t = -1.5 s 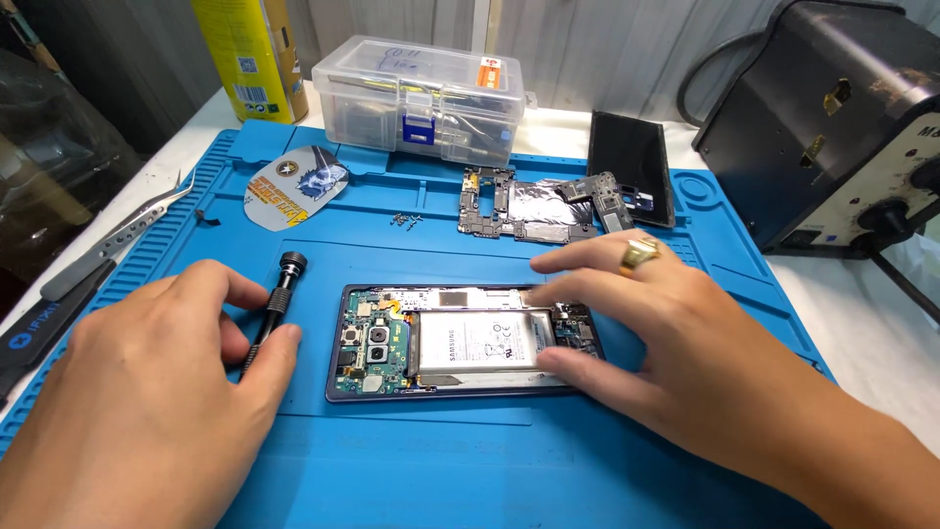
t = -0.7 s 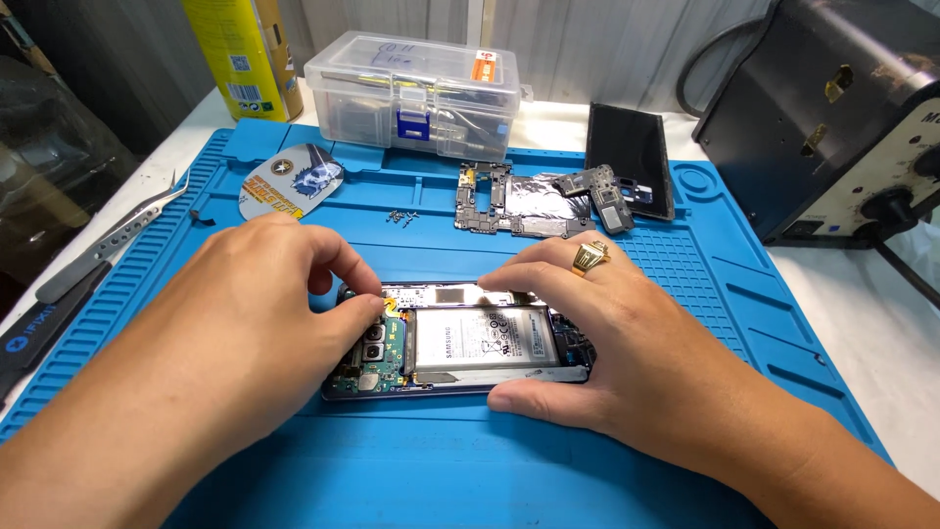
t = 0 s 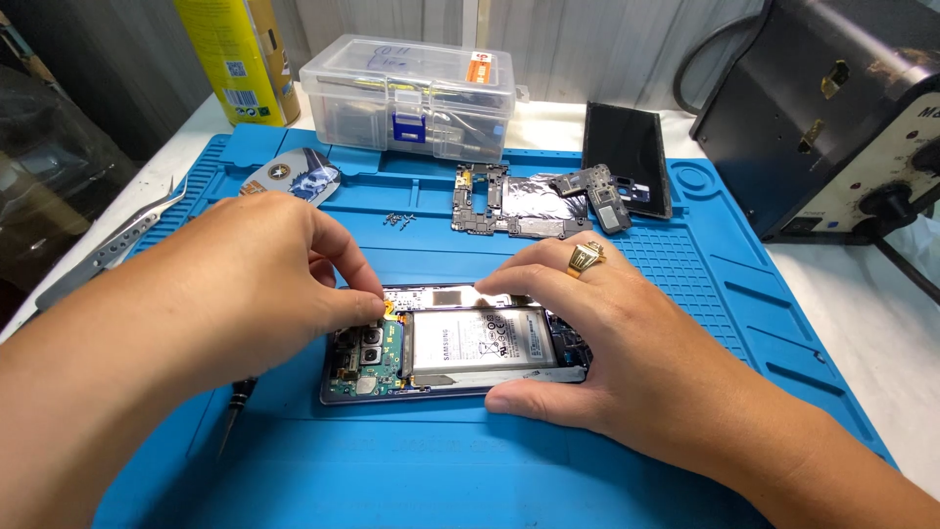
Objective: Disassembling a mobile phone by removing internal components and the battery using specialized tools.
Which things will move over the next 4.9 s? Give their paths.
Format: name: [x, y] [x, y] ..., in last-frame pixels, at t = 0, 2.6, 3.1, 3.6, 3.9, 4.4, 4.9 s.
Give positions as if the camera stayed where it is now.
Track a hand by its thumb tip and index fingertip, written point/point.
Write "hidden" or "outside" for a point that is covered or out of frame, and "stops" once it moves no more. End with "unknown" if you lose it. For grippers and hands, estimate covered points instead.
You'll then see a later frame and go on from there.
black iFixit pry knife: [25, 344] [25, 344] [54, 332] [136, 299] [382, 317] [464, 281] [457, 371]
left hand: [363, 319]/[363, 323] [56, 262]/[64, 256] unknown
right hand: [487, 408]/[482, 300] [488, 406]/[483, 298] [500, 404]/[484, 293] [517, 406]/[492, 286] [547, 411]/[512, 282] [542, 410]/[508, 280] [537, 408]/[510, 282]

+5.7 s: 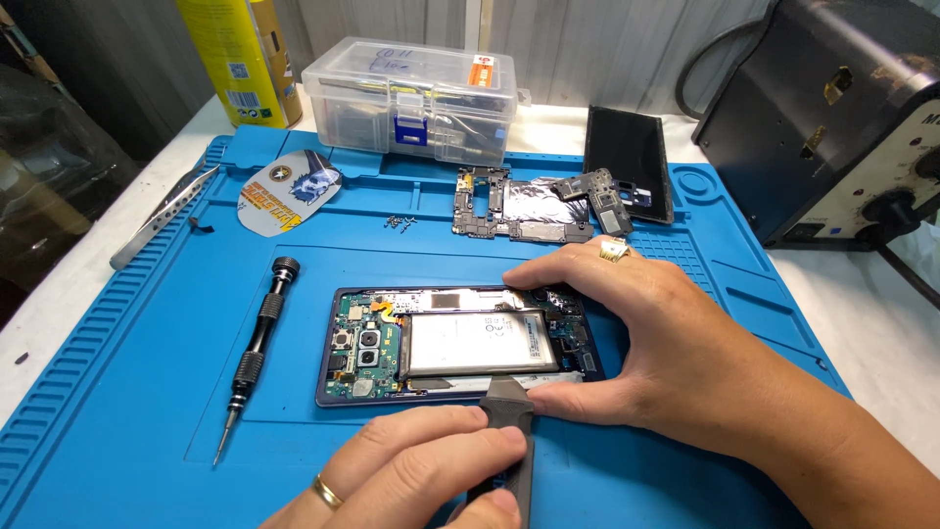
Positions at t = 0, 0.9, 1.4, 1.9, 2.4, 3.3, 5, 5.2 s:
black iFixit pry knife: [510, 448] [503, 451] [461, 450] [128, 353] [141, 340] [154, 359] stops
silver Samsung battery: [480, 341] [474, 340] [471, 305] [470, 324] [485, 280] [523, 241] [594, 280] [594, 280]
left hand: [517, 504]/[531, 487] [502, 502]/[511, 511] [405, 503]/[442, 462] [148, 379]/[123, 374] [156, 357]/[153, 344] [478, 266]/[495, 235] [243, 316]/[263, 287] [193, 319]/[182, 323]
right hand: [539, 405]/[507, 287] [533, 377]/[511, 300] [538, 286]/[518, 292] [528, 345]/[532, 326] [529, 303]/[545, 287] [547, 310]/[485, 276] unknown

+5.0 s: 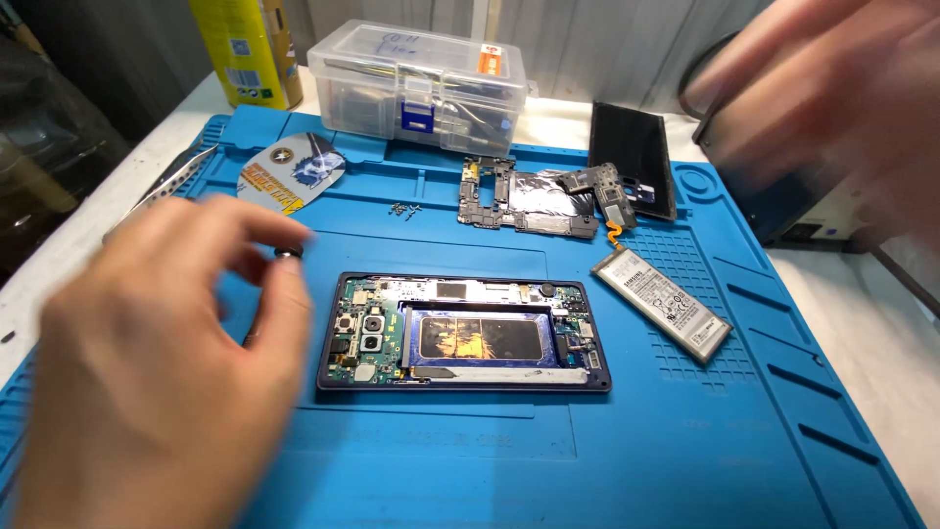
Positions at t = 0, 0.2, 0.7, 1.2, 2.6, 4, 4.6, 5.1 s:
black precision screwdriver: [288, 253] [288, 253] [236, 198] [217, 221] [294, 258] stops
curved metal tweezers: [170, 182] [170, 182] [170, 182] [170, 182] [191, 173] [437, 276] [431, 284] [442, 294]
left hand: [266, 287]/[287, 259] [214, 289]/[202, 292] [229, 237]/[206, 261] [246, 244]/[155, 161] [161, 184]/[142, 167] [418, 283]/[407, 298] [407, 307]/[400, 302] [429, 314]/[428, 310]

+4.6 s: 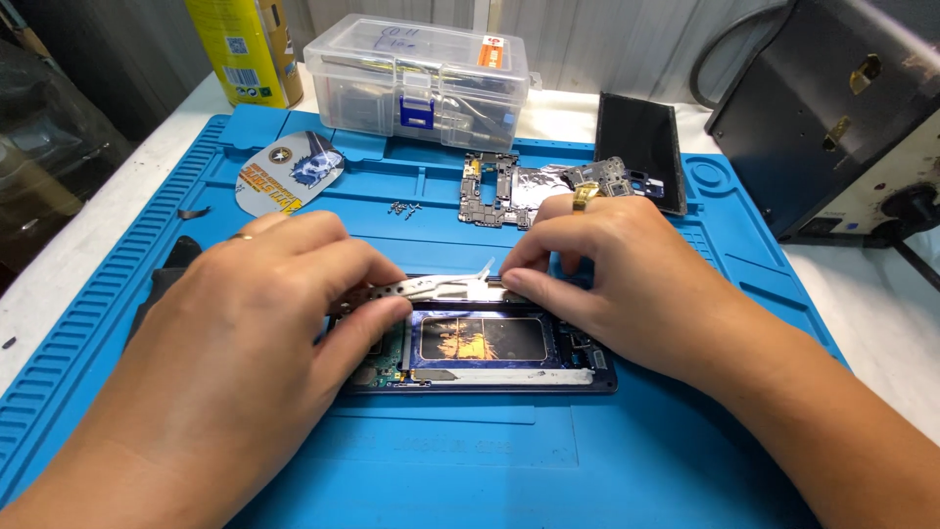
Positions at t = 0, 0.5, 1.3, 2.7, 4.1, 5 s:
curved metal tweezers: [411, 288] [422, 298] [446, 299] [410, 287] [266, 304] [282, 306]
left hand: [389, 311]/[382, 306] [411, 319]/[411, 314] [448, 317]/[437, 320] [404, 315]/[393, 309] [276, 323]/[268, 329] [280, 330]/[271, 323]
right hand: [510, 284]/[507, 287] [527, 247]/[520, 251] [536, 277]/[523, 275] [530, 268]/[519, 261] [498, 309]/[489, 279] [500, 308]/[484, 280]

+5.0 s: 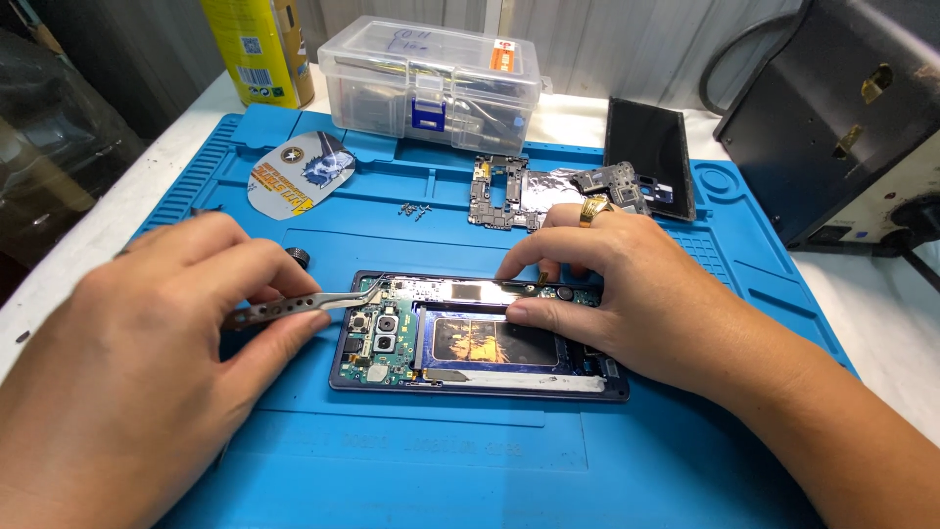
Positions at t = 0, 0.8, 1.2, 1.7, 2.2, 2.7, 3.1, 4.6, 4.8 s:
curved metal tweezers: [301, 304] [211, 316] [226, 336] [273, 413] [273, 416] [285, 417] [279, 411] [294, 200] [292, 198]
tiny black camera module: [354, 344] [354, 344] [354, 344] [354, 344] [354, 344] [354, 344] [354, 344] [349, 211] [344, 210]
left hand: [298, 327]/[289, 320] [228, 331]/[213, 330] [245, 357]/[233, 344] [290, 438]/[275, 428] [291, 438]/[276, 434] [305, 435]/[287, 423] [280, 445]/[282, 398] [284, 209]/[275, 206] [278, 202]/[269, 193]
right hand: [513, 311]/[498, 283] [366, 272]/[377, 266] [396, 272]/[394, 263] [411, 408]/[400, 287] [412, 410]/[405, 293] [408, 408]/[404, 294] [412, 405]/[408, 294] [418, 407]/[414, 300] [418, 404]/[415, 300]

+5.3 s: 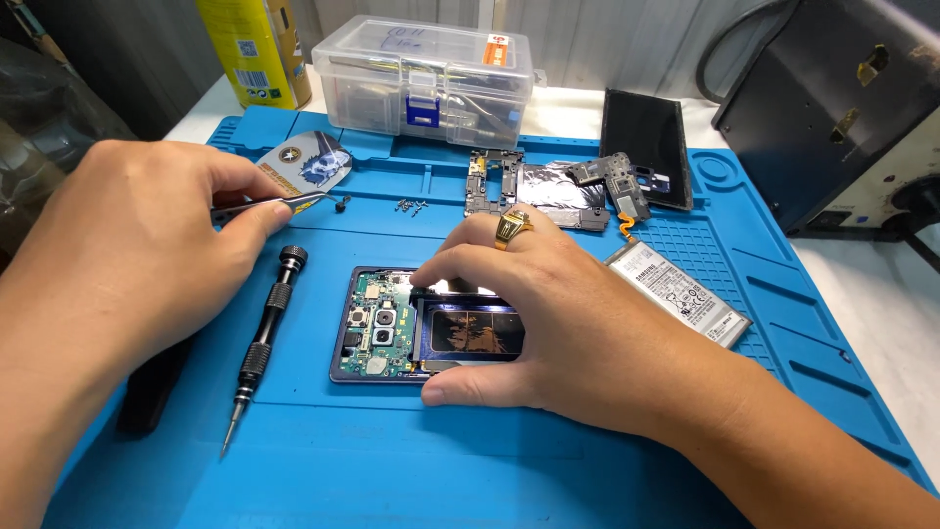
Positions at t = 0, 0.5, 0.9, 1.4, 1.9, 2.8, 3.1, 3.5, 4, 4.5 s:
curved metal tweezers: [275, 204] [268, 203] [276, 213] [227, 216] [269, 392] [295, 406] [298, 403] [299, 406] [315, 389] [317, 391]
left hand: [263, 209]/[263, 190] [248, 203]/[250, 190] [257, 217]/[258, 201] [236, 242]/[243, 209] [282, 418]/[279, 386] [305, 424]/[299, 399] [313, 426]/[304, 402] [310, 431]/[304, 404] [294, 425]/[298, 413] [298, 423]/[297, 415]

